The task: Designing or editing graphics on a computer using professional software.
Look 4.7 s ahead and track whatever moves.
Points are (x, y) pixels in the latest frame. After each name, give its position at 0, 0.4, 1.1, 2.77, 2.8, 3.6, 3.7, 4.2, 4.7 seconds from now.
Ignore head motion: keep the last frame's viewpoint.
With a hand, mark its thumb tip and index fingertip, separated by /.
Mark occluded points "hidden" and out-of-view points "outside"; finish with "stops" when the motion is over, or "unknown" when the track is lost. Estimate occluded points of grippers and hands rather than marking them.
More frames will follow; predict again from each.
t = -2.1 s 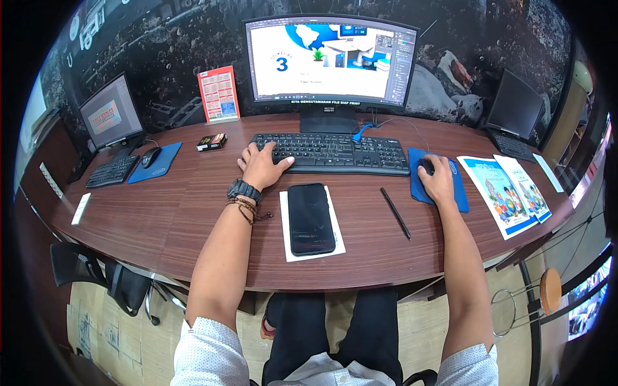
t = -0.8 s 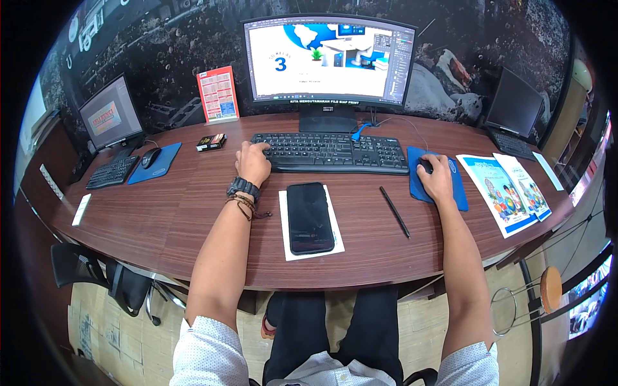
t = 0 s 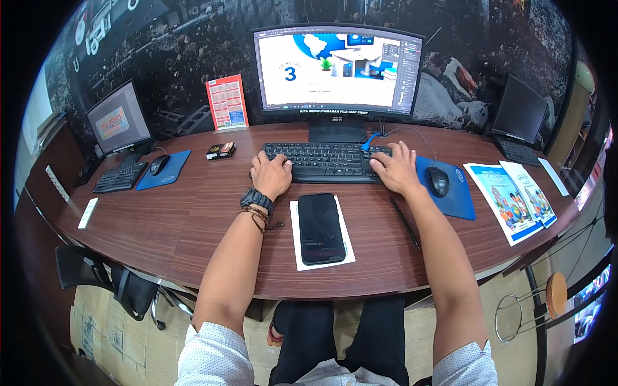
left hand: (289, 164)/(284, 159) (291, 167)/(276, 157) (290, 168)/(270, 168) (288, 167)/(275, 155) (289, 167)/(274, 155) (290, 168)/(272, 168) (290, 168)/(271, 168) (289, 167)/(270, 158) (293, 167)/(277, 160)
right hand: (374, 163)/(376, 157) (425, 173)/(428, 164) (428, 177)/(432, 167) stops

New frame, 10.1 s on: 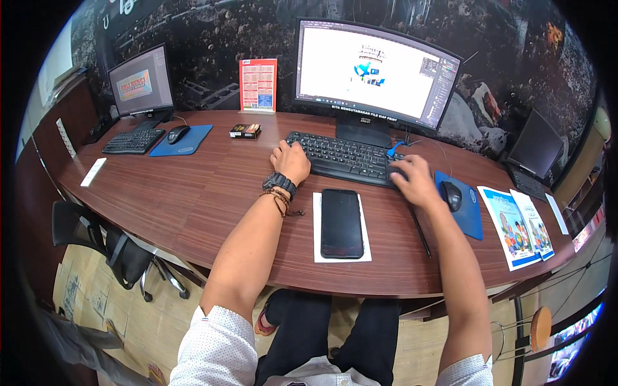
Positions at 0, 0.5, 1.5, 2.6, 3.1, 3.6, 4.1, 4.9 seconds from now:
left hand: (302, 157)/(298, 150) (305, 160)/(320, 149) (308, 162)/(321, 151) (331, 159)/(304, 147) (328, 156)/(299, 138) stops
right hand: (397, 176)/(397, 166) (356, 164)/(357, 160) (379, 164)/(378, 162) (447, 187)/(452, 181) (445, 191)/(450, 182) stops

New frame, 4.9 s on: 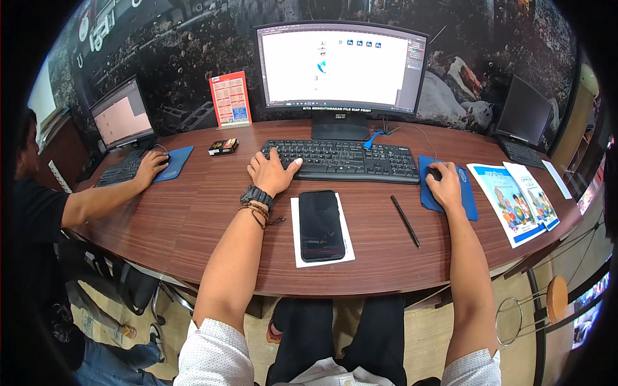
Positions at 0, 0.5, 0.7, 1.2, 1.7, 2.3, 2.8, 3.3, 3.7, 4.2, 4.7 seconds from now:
right hand: (431, 176)/(432, 167) (430, 176)/(432, 167) (430, 177)/(432, 166) (431, 177)/(433, 166) (429, 176)/(432, 165) (429, 176)/(433, 164) (427, 178)/(422, 171) (430, 176)/(432, 167) (427, 175)/(420, 167) (417, 173)/(419, 170) (429, 173)/(433, 164)

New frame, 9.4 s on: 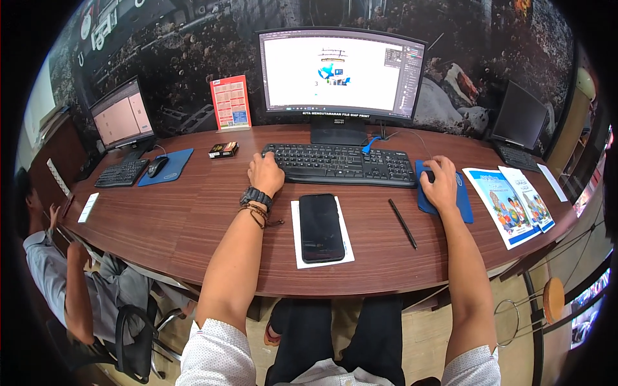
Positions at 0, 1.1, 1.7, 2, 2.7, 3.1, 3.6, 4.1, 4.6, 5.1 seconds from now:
left hand: (275, 166)/(272, 157) (281, 172)/(279, 163) (303, 170)/(271, 156) stops
right hand: (424, 174)/(425, 165) (309, 164)/(307, 158) (427, 178)/(433, 169) stops

